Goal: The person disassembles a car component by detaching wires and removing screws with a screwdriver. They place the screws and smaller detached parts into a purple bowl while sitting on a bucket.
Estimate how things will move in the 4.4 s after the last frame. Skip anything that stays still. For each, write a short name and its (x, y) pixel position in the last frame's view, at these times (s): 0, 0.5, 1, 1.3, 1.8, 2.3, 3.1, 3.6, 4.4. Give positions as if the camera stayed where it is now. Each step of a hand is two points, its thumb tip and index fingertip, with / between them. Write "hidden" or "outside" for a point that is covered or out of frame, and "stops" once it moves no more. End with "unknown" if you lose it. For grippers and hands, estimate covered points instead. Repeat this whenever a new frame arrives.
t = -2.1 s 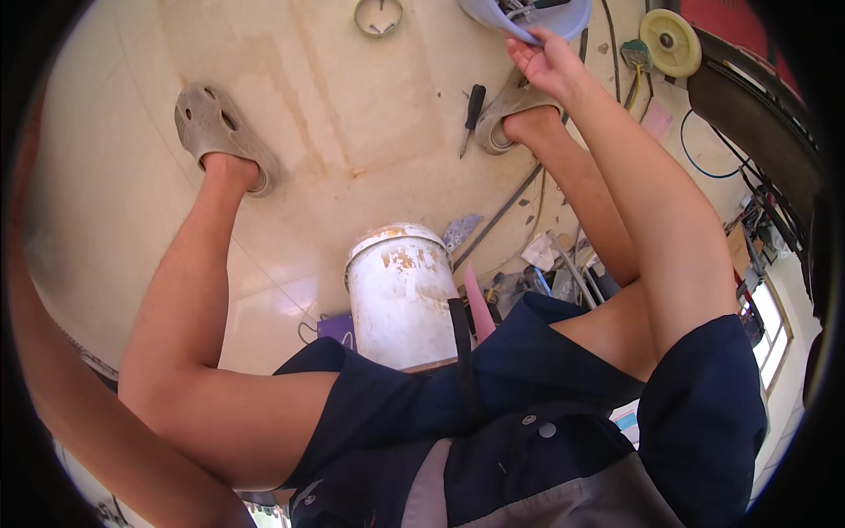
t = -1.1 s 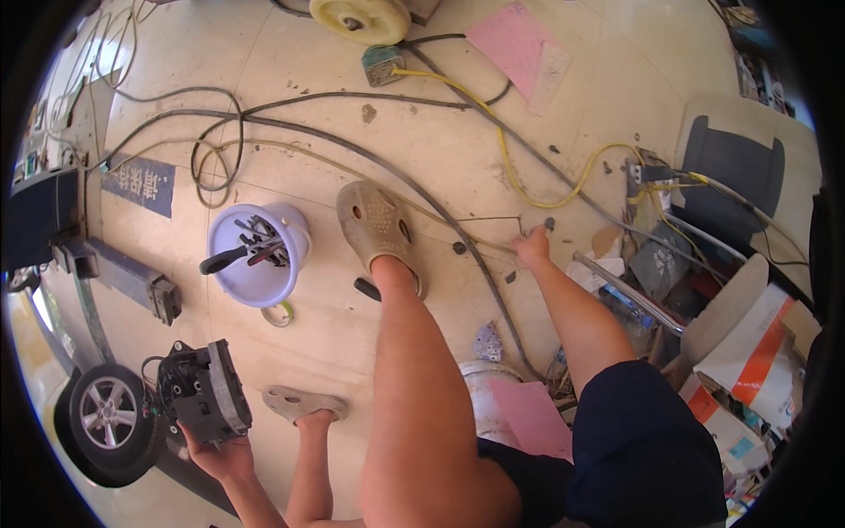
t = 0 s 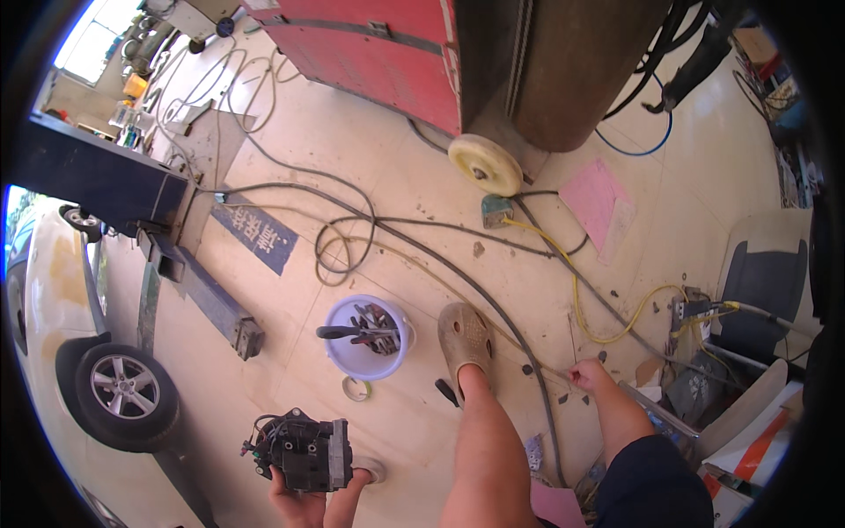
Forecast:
black car component with silver rim and wires: (306, 453) (244, 442) (198, 451) (201, 453) (214, 461) (224, 455) (224, 452) (224, 462) (229, 461)
thin bent metal rod with hooked end: (556, 372) (378, 310) (133, 473) (137, 459) (164, 468) (216, 426) (199, 432) (203, 443) (201, 433)
left hand: (270, 460)/(282, 444) (217, 457)/(228, 435) (186, 459)/(193, 443) (190, 460)/(197, 445) (201, 463)/(209, 449) (211, 456)/(221, 438) (233, 462)/(219, 443) (233, 476)/(209, 446) (229, 465)/(219, 444)
right hand: (569, 368)/(570, 367) (454, 364)/(449, 352) (124, 500)/(147, 518) (113, 479)/(144, 507) (125, 453)/(120, 436) (159, 390)/(159, 386) (220, 451)/(218, 438) (232, 467)/(224, 447) (225, 456)/(226, 442)

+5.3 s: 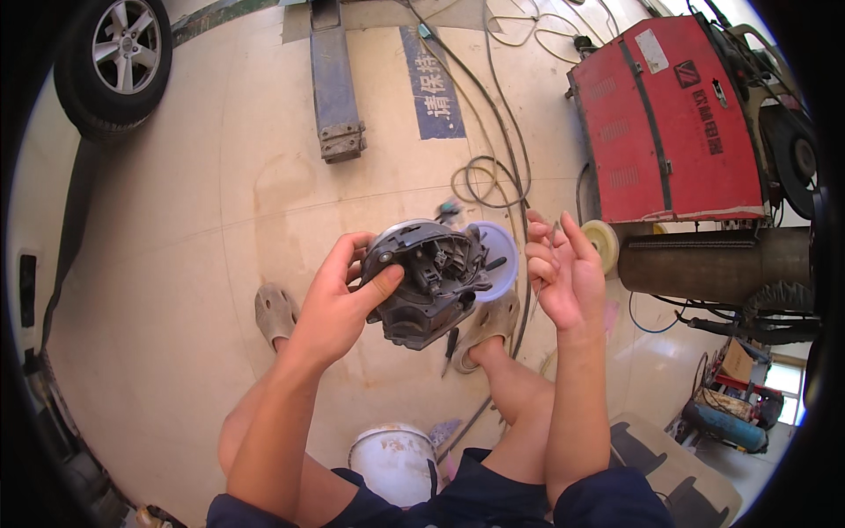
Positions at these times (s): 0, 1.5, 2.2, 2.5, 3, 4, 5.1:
black car component with silver rim and wires: (422, 282) (402, 264) hidden hidden hidden (394, 274) (388, 266)
thin bent metal rod with hooked end: (552, 235) (487, 251) (628, 262) (618, 256) (588, 252) (574, 237) (544, 228)
left hand: (398, 262)/(386, 244) (323, 237)/(361, 217) unknown
right hand: (572, 213)/(542, 210) (466, 299)/(447, 265) (676, 235)/(612, 262) (657, 235)/(596, 266) (608, 222)/(560, 254) (554, 225)/(535, 248) (486, 231)/(481, 234)

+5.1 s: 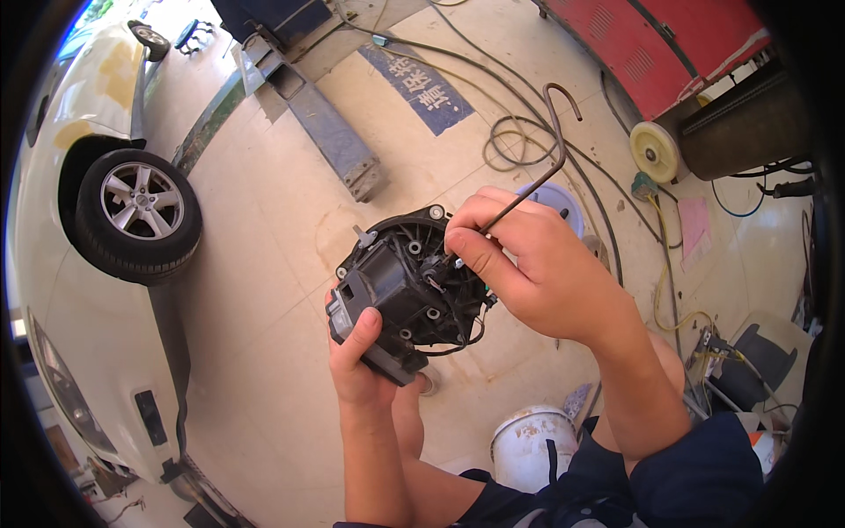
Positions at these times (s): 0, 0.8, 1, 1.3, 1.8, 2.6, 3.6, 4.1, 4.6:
black car component with silver rim and wires: (412, 293) (425, 310) (419, 310) (420, 305) (411, 294) (468, 314) (413, 265) (404, 262) (414, 263)
thin bent metal rod with hooked end: (522, 198) (572, 270) (571, 276) (565, 242) (561, 250) (582, 215) (586, 240) (521, 266) (539, 290)
left hand: (375, 313)/(368, 275) (395, 311)/(395, 278) (398, 307)/(390, 276) (405, 306)/(387, 272) (389, 307)/(366, 278) (379, 314)/(425, 280) (387, 280)/(388, 267) (403, 280)/(374, 260) (431, 285)/(373, 260)
right hand: (454, 237)/(459, 238) (463, 301)/(457, 289) (467, 300)/(460, 292) (465, 290)/(458, 282) (455, 274)/(448, 268) (495, 196)/(470, 235) (531, 202)/(499, 216) (505, 258)/(470, 262) (496, 273)/(470, 286)

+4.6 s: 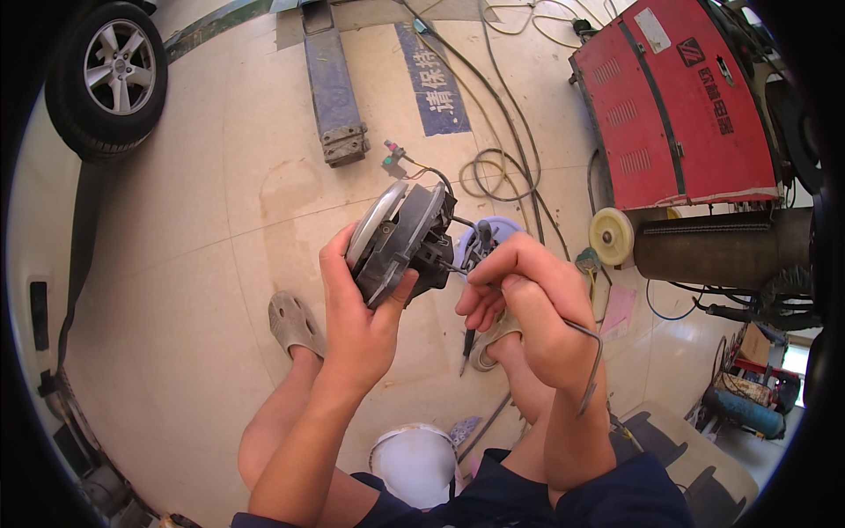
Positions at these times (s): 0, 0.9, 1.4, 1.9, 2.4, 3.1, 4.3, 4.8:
black car component with silver rim and wires: (403, 244) (388, 245) (397, 248) (414, 260) (394, 261) (391, 255) (389, 243) (376, 243)
thin bent metal rod with hooked end: (548, 312) (532, 301) (534, 306) (551, 309) (587, 279) (499, 300) (511, 291) (468, 281)
left hand: (411, 274)/(360, 225) (398, 267)/(346, 227) (400, 276)/(354, 230) (420, 280)/(372, 240) (398, 264)/(356, 238) (366, 246)/(358, 242) (391, 252)/(346, 212) (363, 252)/(334, 228)
right hand: (511, 283)/(481, 287) (464, 274)/(456, 267) (478, 283)/(464, 274) (466, 278)/(465, 270) (564, 243)/(521, 265) (477, 290)/(448, 274) (474, 273)/(464, 259) (494, 277)/(454, 263)

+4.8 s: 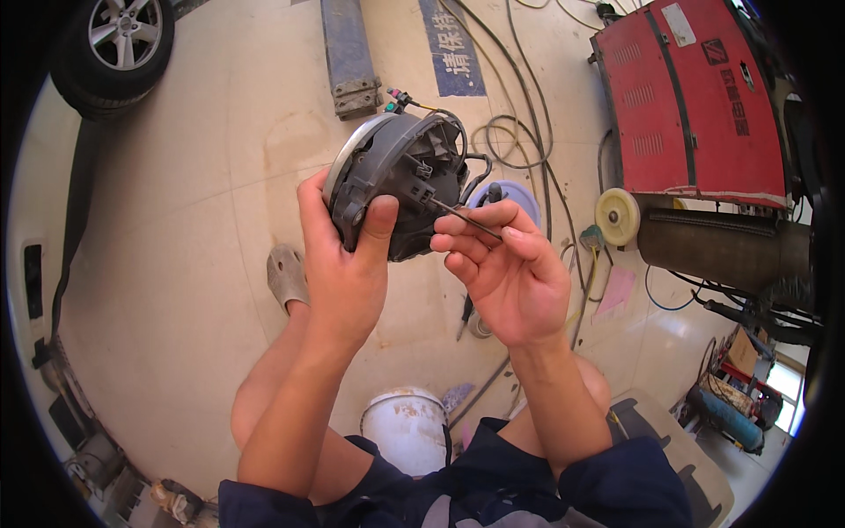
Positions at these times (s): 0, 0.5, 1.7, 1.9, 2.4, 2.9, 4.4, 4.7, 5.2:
black car component with silver rim and wires: (397, 185) (384, 180) (425, 211) (424, 218) (431, 230) (430, 245) (403, 208) (401, 212) (396, 224)
thin bent metal rod with hooked end: (491, 232) (517, 266) (591, 188) (586, 190) (551, 160) (522, 165) (524, 286) (525, 267) (516, 277)
left hand: (387, 190)/(350, 169) (373, 184)/(339, 165) (438, 244)/(379, 172) (439, 244)/(382, 176) (443, 249)/(401, 188) (447, 261)/(403, 205) (425, 208)/(364, 174) (423, 213)/(363, 182) (409, 202)/(361, 203)
right hand: (518, 231)/(479, 212) (519, 261)/(487, 232) (496, 209)/(487, 226) (486, 219)/(484, 231) (481, 215)/(482, 221) (472, 220)/(477, 229) (425, 240)/(452, 241) (421, 231)/(450, 244) (413, 235)/(445, 246)

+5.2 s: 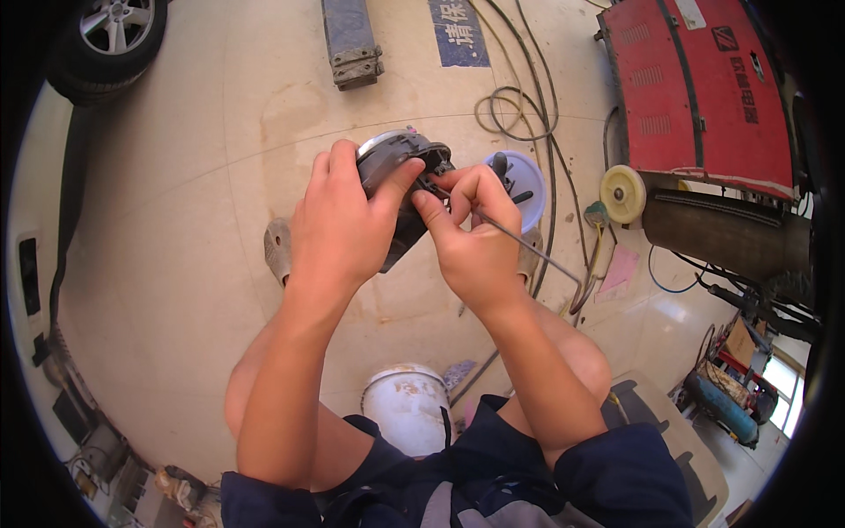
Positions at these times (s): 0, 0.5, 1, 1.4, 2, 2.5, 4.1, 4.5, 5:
black car component with silver rim and wires: (400, 189) (398, 189) (444, 259) (455, 280) (477, 249) (478, 243) (390, 363) (301, 246) (326, 223)
thin bent metal rod with hooked end: (528, 247) (549, 270) (528, 187) (504, 237) (489, 206) (501, 204) (522, 344) (482, 287) (418, 264)
left hand: (413, 165)/(362, 168) (402, 169)/(367, 146) (442, 235)/(429, 202) (458, 227)/(426, 215) (453, 273)/(437, 266) (480, 275)/(456, 281) (374, 369)/(367, 320) (297, 245)/(307, 210) (333, 216)/(341, 201)
right hand: (418, 200)/(452, 212) (478, 174)/(473, 206) (504, 200)/(475, 205) (478, 276)/(466, 257) (483, 263)/(495, 226) (495, 253)/(509, 215) (523, 383)/(511, 361) (479, 277)/(459, 296) (406, 256)/(391, 265)

